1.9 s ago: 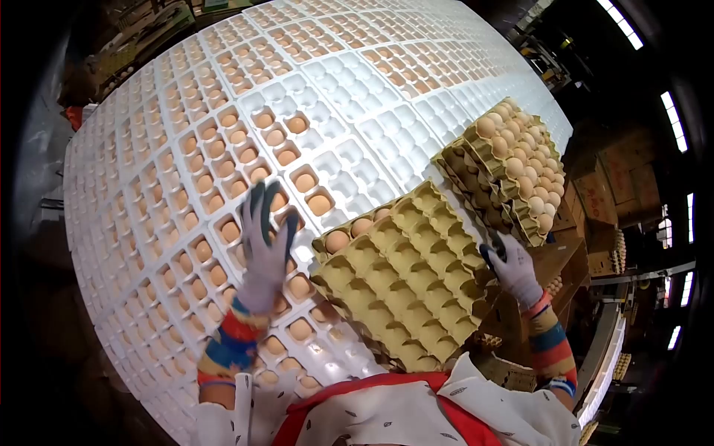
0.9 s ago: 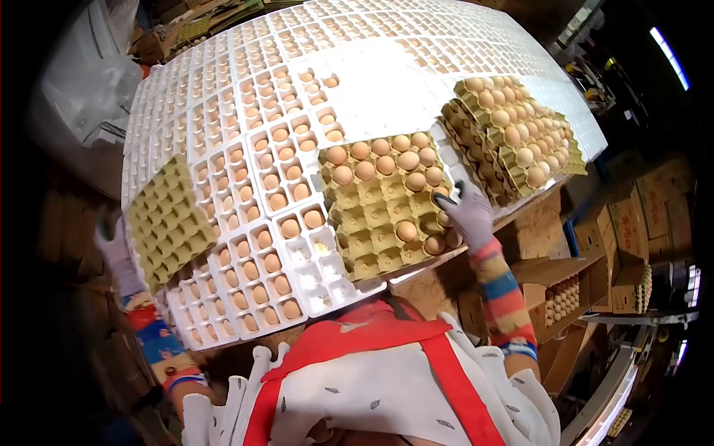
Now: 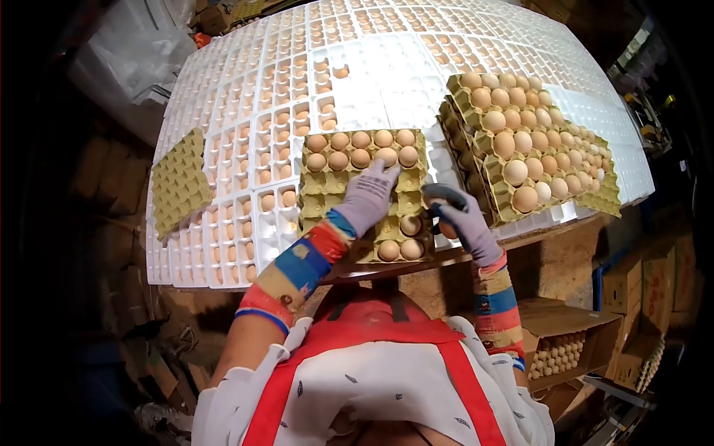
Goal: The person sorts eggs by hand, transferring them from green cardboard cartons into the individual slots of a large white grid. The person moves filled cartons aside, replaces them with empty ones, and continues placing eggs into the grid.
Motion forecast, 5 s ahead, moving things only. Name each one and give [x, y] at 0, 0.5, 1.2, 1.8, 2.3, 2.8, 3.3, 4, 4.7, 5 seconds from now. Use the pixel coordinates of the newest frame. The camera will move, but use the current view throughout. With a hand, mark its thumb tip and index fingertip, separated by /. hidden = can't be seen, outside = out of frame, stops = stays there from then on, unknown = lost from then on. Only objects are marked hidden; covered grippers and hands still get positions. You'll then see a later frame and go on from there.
left hand: [391, 192]/[390, 173] [354, 169]/[353, 150] [343, 111]/[335, 104] [338, 59]/[335, 53] [350, 87]/[346, 73] [340, 144]/[342, 130] [367, 187]/[368, 167] [312, 166]/[313, 146] [291, 124]/[300, 114] [336, 155]/[331, 134]
right hand: [437, 206]/[428, 186] [422, 185]/[420, 182] [371, 112]/[382, 101] [358, 71]/[350, 63] [294, 73]/[285, 59] [148, 265]/[145, 259] [128, 319]/[135, 317] [331, 170]/[325, 148] [398, 136]/[398, 117] [381, 143]/[385, 128]

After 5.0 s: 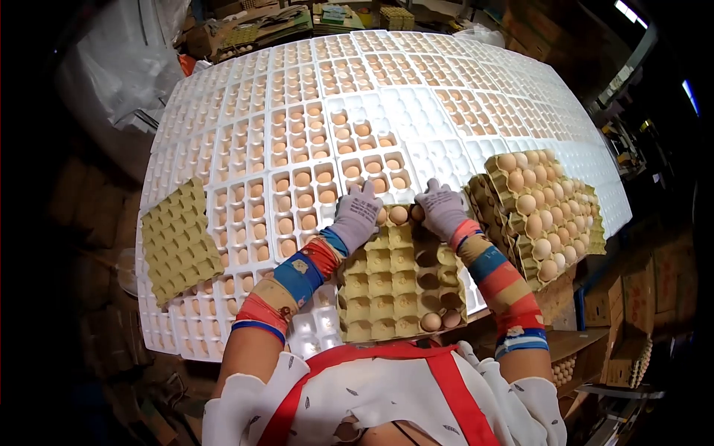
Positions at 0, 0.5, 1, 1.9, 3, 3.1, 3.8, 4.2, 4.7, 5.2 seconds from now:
green cardboard egg tray: [399, 275] [399, 275] [399, 275] [399, 275] [399, 275] [399, 275] [399, 275] [399, 275] [399, 275] [261, 216]
brown egg: [451, 319] hidden hidden hidden [451, 317] [452, 317] [434, 185] hidden hidden hidden
brown egg: [398, 214] [398, 214] [398, 214] [401, 211] [402, 291] [399, 282] hidden hidden hidden hidden
brown egg: hidden hidden hidden hidden [432, 278] [424, 263] [424, 160] hidden hidden hidden
left hand: [376, 231]/[370, 208] [345, 124]/[357, 133] [350, 98]/[338, 89] [400, 214]/[404, 186] [427, 293]/[438, 278] [413, 261]/[431, 261] [429, 162]/[420, 151] [428, 141]/[428, 132] [335, 278]/[317, 254] [216, 275]/[199, 256]
right hand: [421, 219]/[423, 203] [393, 130]/[402, 125] [369, 98]/[372, 94] [431, 212]/[449, 203] [460, 326]/[458, 313] [460, 323]/[460, 308] [437, 188]/[441, 180] [438, 154]/[444, 146] [447, 219]/[459, 196] [420, 256]/[417, 229]

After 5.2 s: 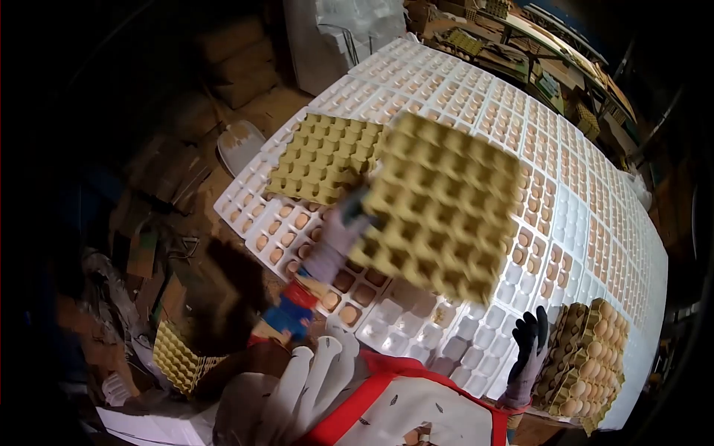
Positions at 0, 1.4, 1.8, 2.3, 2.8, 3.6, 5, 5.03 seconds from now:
green cardboard egg tray: [438, 207] [333, 158] stops
brown egg: hidden hidden hidden [625, 374] [518, 335] hidden hidden hidden
left hand: [370, 219]/[365, 192] [594, 386]/[600, 362] [588, 379]/[598, 358] [604, 358]/[611, 339] [485, 284]/[472, 273] [504, 276]/[505, 268] [603, 346]/[612, 326] [604, 345]/[613, 325]
right hand: [535, 330]/[541, 310] [573, 417]/[582, 406] [591, 403]/[602, 390] [628, 383]/[618, 374] [516, 346]/[527, 329] [527, 269]/[537, 254] [622, 366]/[628, 353] [619, 367]/[625, 354]

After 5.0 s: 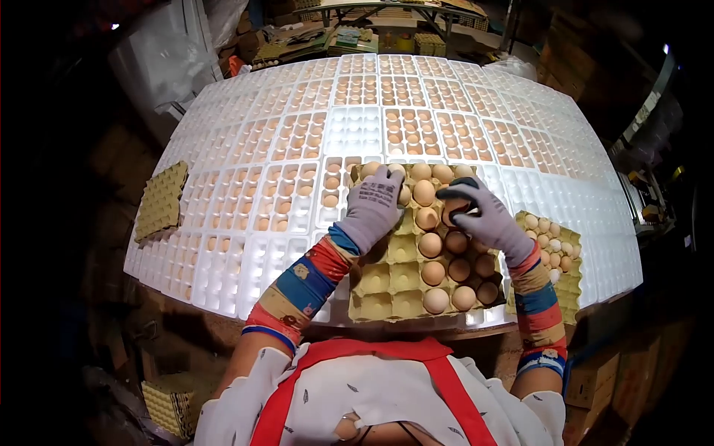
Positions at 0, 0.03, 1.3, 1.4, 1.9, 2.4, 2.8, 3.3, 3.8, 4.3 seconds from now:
handful of brown eggs: hidden hidden [534, 384] [528, 382] [545, 297] [448, 273] [282, 296] [248, 244] hidden hidden
handful of brown eggs: hidden hidden hidden hidden [367, 157] [340, 187] [236, 302] [222, 266] hidden hidden
left hand: [403, 211]/[395, 182] [401, 209]/[393, 179] [560, 297]/[568, 290] [565, 266]/[575, 263] [376, 158]/[381, 133] [319, 160]/[358, 160] [230, 298]/[244, 288] [225, 276]/[218, 262] [205, 257]/[203, 247] [350, 214]/[350, 188]
right hand: [453, 216]/[443, 194] [449, 220]/[442, 198] [527, 380]/[543, 370] [536, 381]/[533, 361] [565, 299]/[553, 275] [484, 259]/[453, 244] [279, 288]/[274, 281] [251, 255]/[249, 239] [226, 248]/[219, 235] [419, 242]/[445, 224]

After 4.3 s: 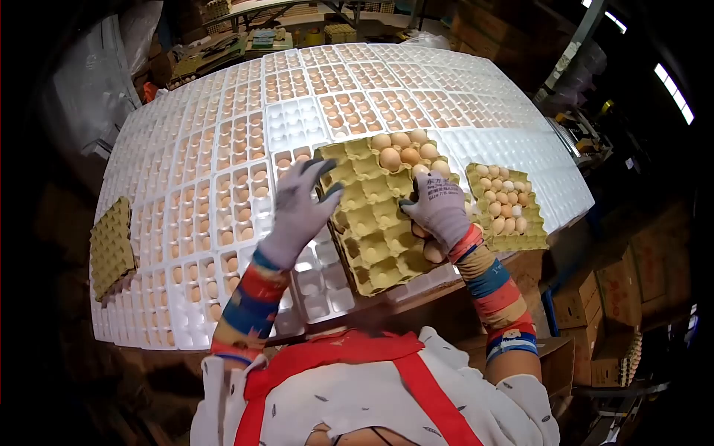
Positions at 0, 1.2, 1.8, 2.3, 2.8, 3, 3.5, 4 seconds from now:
handful of brown eggs: hidden [431, 225] [320, 228] [194, 339] [170, 342] [167, 331] hidden hidden
handful of brown eggs: hidden [444, 216] [421, 205] [217, 344] hidden hidden hidden hidden
left hand: [338, 189]/[333, 162] [431, 244]/[424, 210] [287, 207]/[334, 195] [201, 346]/[185, 337] [159, 330]/[158, 322] [156, 328]/[156, 319] [191, 282]/[182, 270] [434, 192]/[429, 167]
right hand: [402, 203]/[421, 181] [456, 224]/[446, 207] [449, 182]/[409, 183] [220, 350]/[215, 333] [175, 315]/[164, 304] [174, 307]/[161, 297] [412, 191]/[434, 176] [468, 194]/[475, 201]

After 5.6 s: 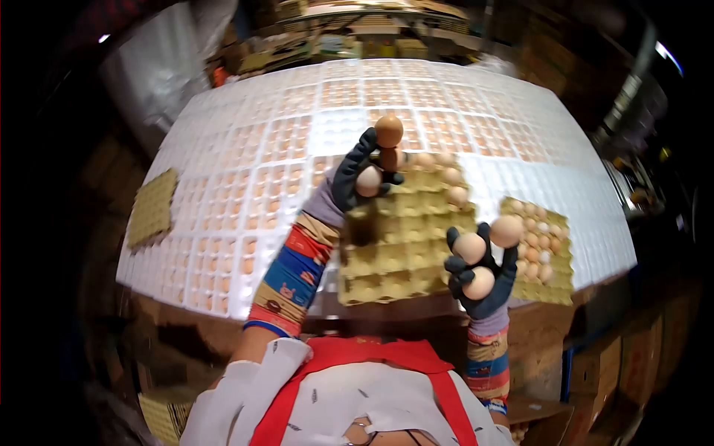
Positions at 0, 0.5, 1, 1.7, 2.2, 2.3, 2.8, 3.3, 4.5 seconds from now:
handful of brown eggs: [484, 253] [265, 284] hidden hidden hidden hidden hidden hidden hidden
handful of brown eggs: [382, 156] [223, 306] hidden hidden hidden hidden hidden hidden hidden
handful of brown eggs: hidden hidden hidden hidden hidden [482, 185] [491, 168] [474, 136] hidden
left hand: [362, 136]/[390, 139] [218, 300]/[224, 296] [240, 308]/[237, 294] [253, 312]/[246, 295] [330, 217]/[328, 190] [373, 191]/[371, 158] [413, 127]/[407, 131] [390, 137]/[409, 131] [270, 239]/[272, 232]
right hand: [514, 241]/[486, 223] [266, 286]/[273, 277] [256, 249]/[256, 234] [249, 265]/[244, 244] [461, 182]/[467, 181] [490, 174]/[481, 175] [485, 163]/[474, 143] [475, 126]/[457, 129] [279, 227]/[282, 216]

